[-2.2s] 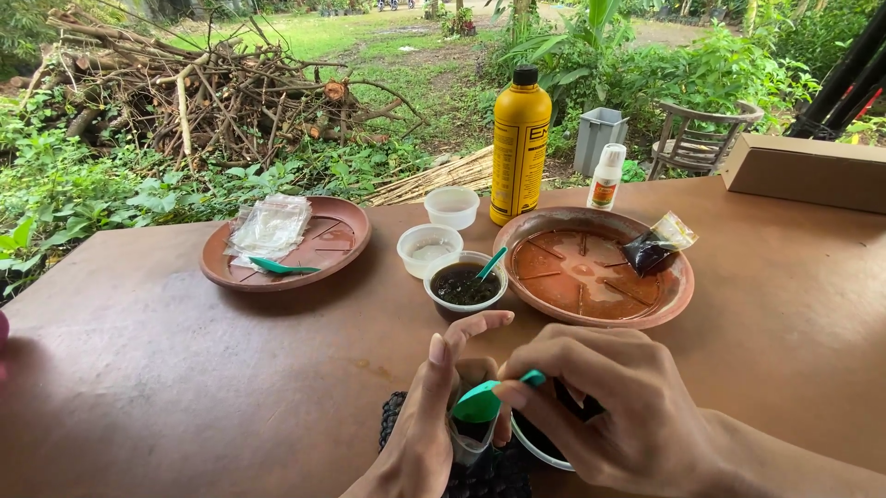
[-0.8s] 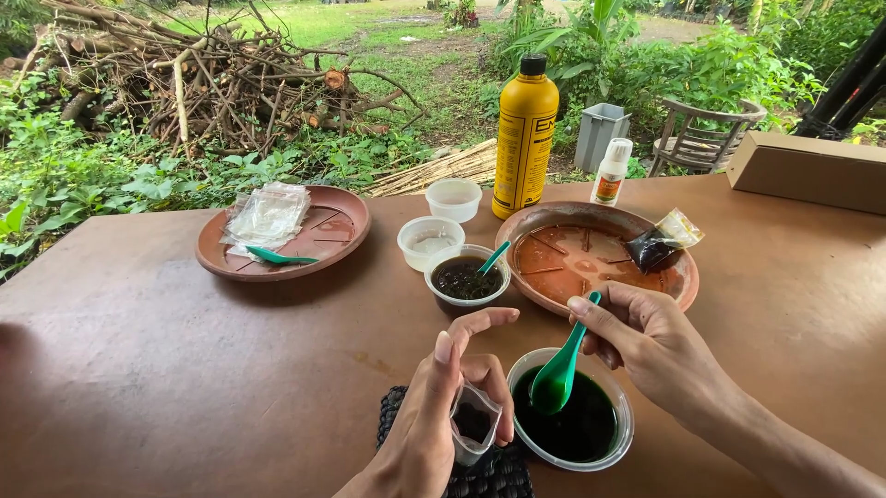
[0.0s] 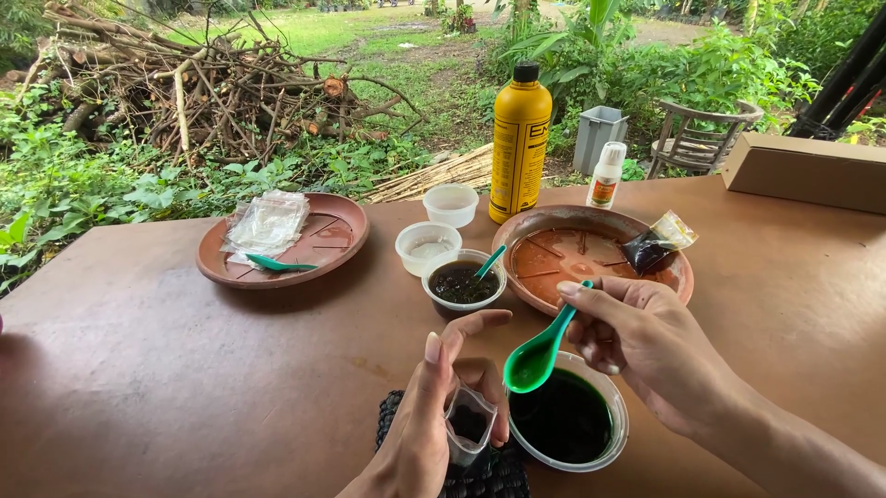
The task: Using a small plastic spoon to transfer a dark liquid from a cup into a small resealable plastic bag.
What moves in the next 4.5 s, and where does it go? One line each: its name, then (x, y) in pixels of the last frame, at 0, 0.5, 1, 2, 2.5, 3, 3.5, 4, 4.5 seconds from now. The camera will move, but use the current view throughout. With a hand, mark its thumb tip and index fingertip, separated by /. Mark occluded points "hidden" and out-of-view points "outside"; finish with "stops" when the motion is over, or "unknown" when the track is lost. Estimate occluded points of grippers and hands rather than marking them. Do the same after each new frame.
green plastic soup spoon: (545, 344) (511, 365) (499, 391) (557, 365) (556, 367) (562, 356) (555, 347) (515, 354) (489, 372)
right hand: (564, 286)/(572, 323) (537, 299)/(547, 342) (524, 375)/(525, 370) (566, 305)/(582, 343) (561, 309)/(575, 344) (565, 303)/(583, 334) (568, 290)/(580, 324) (535, 294)/(543, 333) (512, 325)/(507, 337)

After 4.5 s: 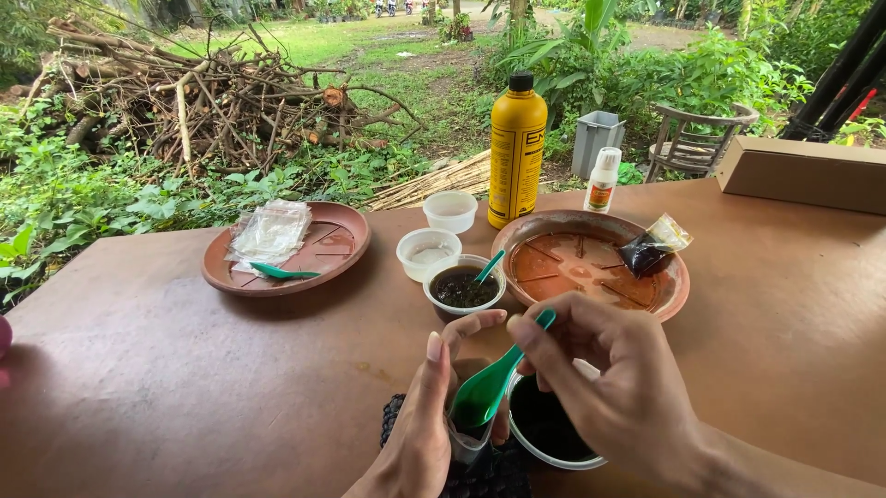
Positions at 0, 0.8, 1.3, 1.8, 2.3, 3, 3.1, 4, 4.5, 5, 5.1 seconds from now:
green plastic soup spoon: (496, 378) (571, 352) (573, 375) (578, 373) (578, 373) (578, 373) (578, 373) (578, 373) (578, 382) (561, 370) (553, 368)
small clear resealable bag: (468, 440) (466, 428) stops
left hand: (434, 338)/(504, 320) (429, 346)/(506, 323) (431, 343)/(506, 318) (433, 344)/(504, 318) (434, 340)/(505, 323) (431, 334)/(513, 347) (428, 333)/(506, 349) (412, 335)/(509, 350) stops
right hand: (517, 331)/(512, 343) (596, 311)/(591, 322) (567, 342)/(584, 373) (572, 348)/(590, 295) (468, 460)/(448, 388) (478, 427)/(488, 426) (477, 421)/(488, 422) (492, 426)/(471, 368) (589, 358)/(588, 353) (557, 350)/(561, 364) (540, 347)/(546, 372)

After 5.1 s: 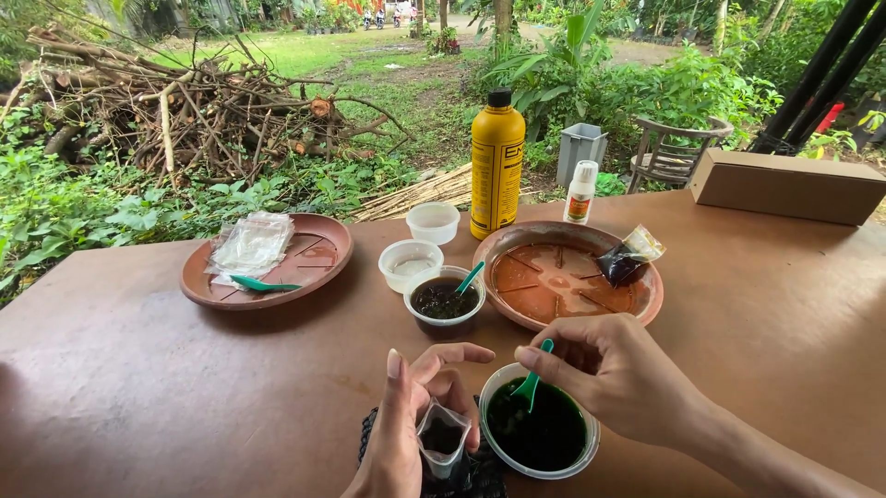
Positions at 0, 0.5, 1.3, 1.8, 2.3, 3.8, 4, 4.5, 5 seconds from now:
green plastic soup spoon: (532, 380) (542, 374) (504, 368) (467, 401) (533, 343) (542, 365) (531, 361) (490, 379) (475, 404)
left hand: (393, 355)/(493, 362) (392, 357)/(492, 359) (394, 353)/(484, 340) stops
right hand: (519, 359)/(526, 384) (552, 312)/(551, 347) (527, 302)/(542, 346) (481, 372)/(479, 384) (569, 278)/(556, 312) (546, 304)/(559, 334) (543, 298)/(561, 333) (512, 306)/(511, 343) (500, 386)/(500, 389)

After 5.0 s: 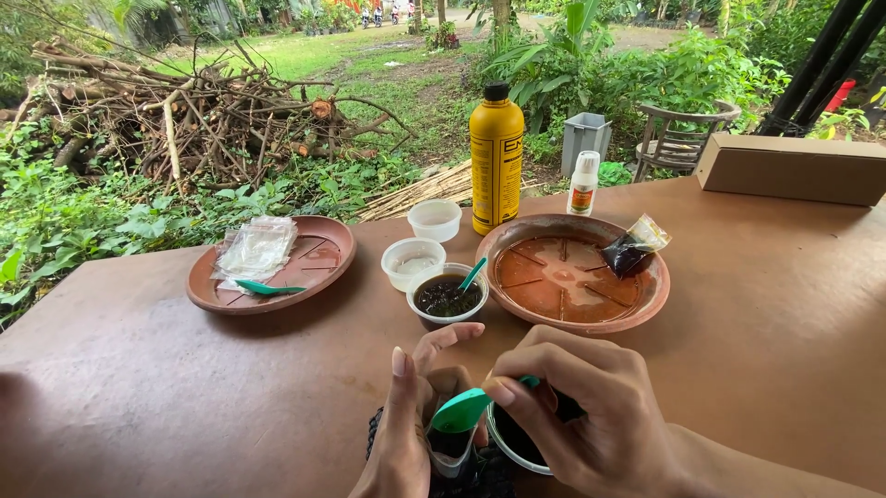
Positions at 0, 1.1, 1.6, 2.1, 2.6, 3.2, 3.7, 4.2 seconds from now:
green plastic soup spoon: (472, 403) (539, 377) (538, 375) (544, 358) (519, 356) (474, 379) (480, 385) (541, 353)
right hand: (496, 384)/(497, 387) (534, 306)/(543, 346) (532, 308)/(542, 348) (546, 299)/(552, 329) (531, 292)/(534, 325) (493, 310)/(494, 352) (500, 337)/(500, 370) (549, 282)/(560, 320)

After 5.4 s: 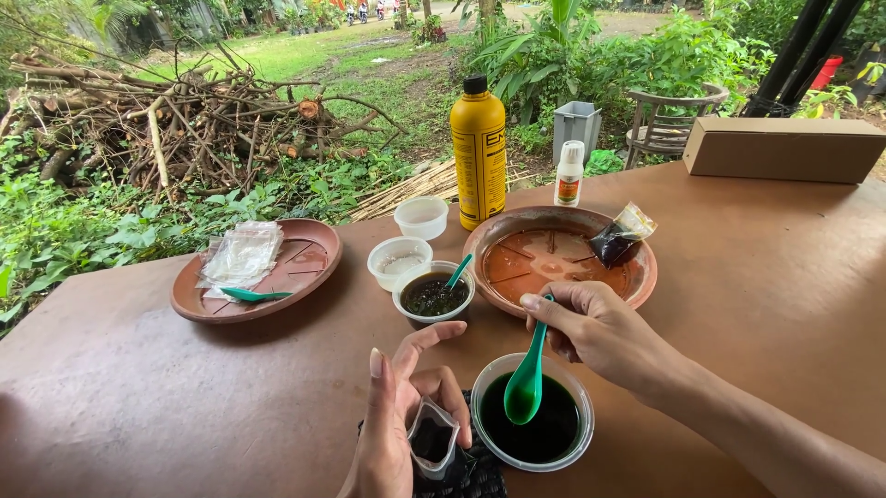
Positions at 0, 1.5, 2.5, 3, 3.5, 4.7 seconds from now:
green plastic soup spoon: (530, 367) (440, 421) (532, 374) (538, 377) hidden (556, 350)
right hand: (525, 298)/(536, 336) (454, 403)/(454, 401) (543, 310)/(545, 350) (527, 338)/(543, 365) (469, 476)/(450, 393) (429, 440)/(448, 440)

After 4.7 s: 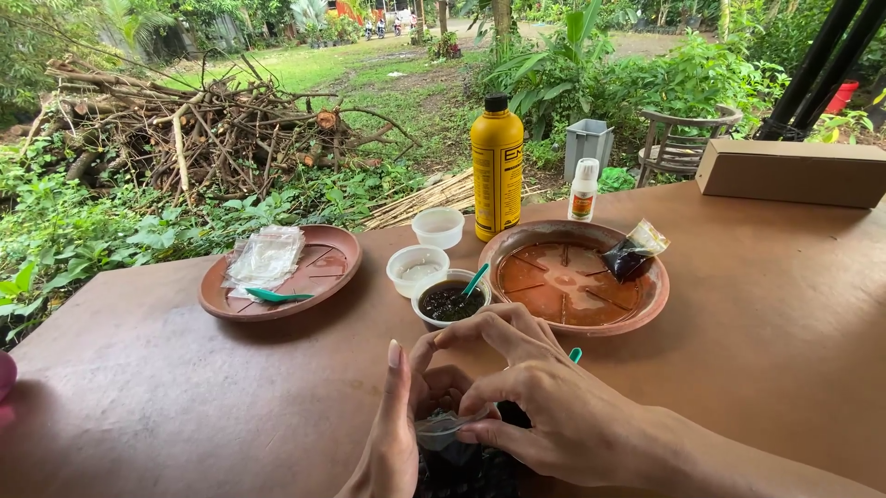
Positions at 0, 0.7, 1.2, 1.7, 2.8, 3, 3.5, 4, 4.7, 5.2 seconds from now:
left hand: (397, 346)/(486, 338) (429, 371)/(408, 308) (440, 441)/(407, 328) (437, 435)/(405, 328) (431, 427)/(388, 322) (430, 427)/(387, 321) (428, 426)/(388, 321) (428, 426)/(391, 321) (385, 357)/(481, 343) (369, 350)/(481, 339)
right hand: (453, 436)/(469, 439) (452, 439)/(459, 438) (453, 437)/(458, 439) (462, 433)/(461, 431) (472, 415)/(478, 419) (472, 414)/(479, 421) (472, 413)/(473, 418) (472, 417)/(474, 423) (471, 429)/(469, 427) (468, 427)/(462, 424)

